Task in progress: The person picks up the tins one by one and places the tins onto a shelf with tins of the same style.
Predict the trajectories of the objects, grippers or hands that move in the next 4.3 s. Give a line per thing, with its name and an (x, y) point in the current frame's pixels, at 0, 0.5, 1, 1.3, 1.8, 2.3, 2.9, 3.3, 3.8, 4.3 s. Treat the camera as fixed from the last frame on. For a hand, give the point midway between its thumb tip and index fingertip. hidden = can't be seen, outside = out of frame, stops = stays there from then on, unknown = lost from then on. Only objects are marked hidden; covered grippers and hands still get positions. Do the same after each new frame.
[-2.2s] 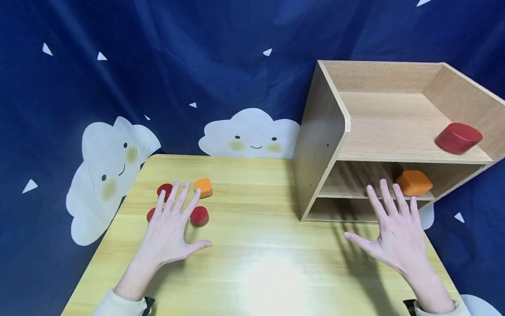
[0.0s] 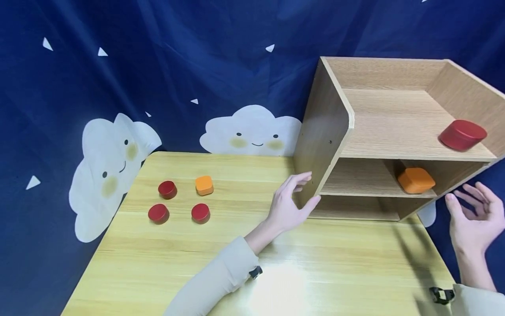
wooden shelf unit: (390, 140) (390, 140) (390, 140) (390, 141) (388, 142) (378, 143) (363, 145) (352, 145) (335, 145) (316, 144)
left hand: (314, 187) (326, 174) (326, 173) (325, 173) (321, 174) (309, 174) (293, 175) (281, 176) (264, 174) (245, 174)
right hand: (465, 192) (464, 183) (460, 183) (460, 182) (457, 183) (445, 186) (431, 189) (418, 192) (400, 190) (380, 187)

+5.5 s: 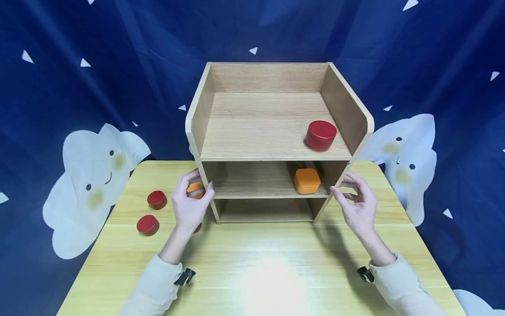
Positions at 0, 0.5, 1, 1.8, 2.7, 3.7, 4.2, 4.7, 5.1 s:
round red tin: (198, 227) (198, 227) (198, 227) (198, 227) (198, 227) (190, 226) (198, 230) (213, 229) (225, 224)
left hand: (204, 178) (205, 178) (203, 181) (193, 209) (192, 221) (193, 226) (201, 230) (215, 227) (227, 222)

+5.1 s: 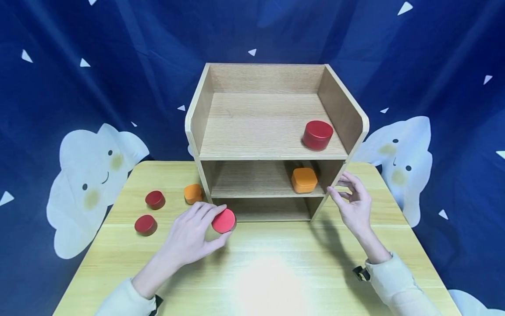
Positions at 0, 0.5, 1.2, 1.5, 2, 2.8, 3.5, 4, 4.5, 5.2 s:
round red tin: (223, 220) (240, 209) (263, 185) (268, 170) (282, 151) (285, 136) stops
left hand: (225, 221) (243, 209) (267, 186) (272, 172) (285, 152) (290, 132) (291, 132) (291, 132) (284, 136) (253, 163)

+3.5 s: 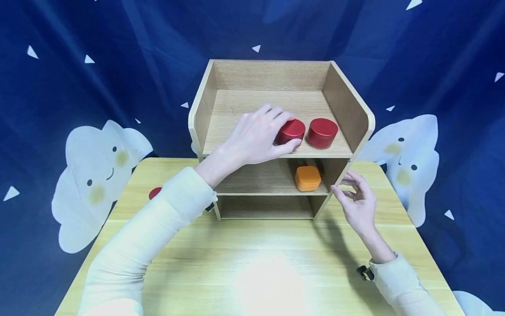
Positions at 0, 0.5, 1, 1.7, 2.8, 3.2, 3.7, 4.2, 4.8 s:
left hand: (295, 130) (295, 130) (288, 134) (256, 161) (206, 196) (199, 199) (196, 203) (195, 199) (197, 194)

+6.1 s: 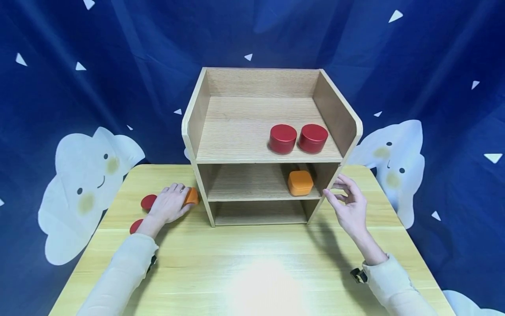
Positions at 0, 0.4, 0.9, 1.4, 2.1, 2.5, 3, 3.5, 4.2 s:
square orange tin: (190, 197) (190, 196) (188, 199) (186, 203) (185, 210) (185, 215) (188, 222) (190, 229) (211, 237)
left hand: (188, 198) (188, 198) (186, 201) (185, 205) (184, 213) (183, 219) (187, 226) (192, 232) (213, 240)

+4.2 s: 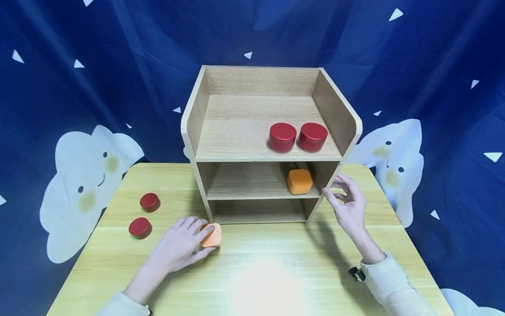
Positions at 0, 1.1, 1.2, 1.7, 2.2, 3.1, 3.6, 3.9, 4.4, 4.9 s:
square orange tin: (211, 235) (248, 231) (251, 230) (262, 221) (269, 209) (273, 192) (274, 187) (275, 185) stops
left hand: (212, 238) (248, 236) (252, 235) (263, 224) (269, 212) (274, 195) (276, 190) (276, 189) (277, 186) (278, 184)

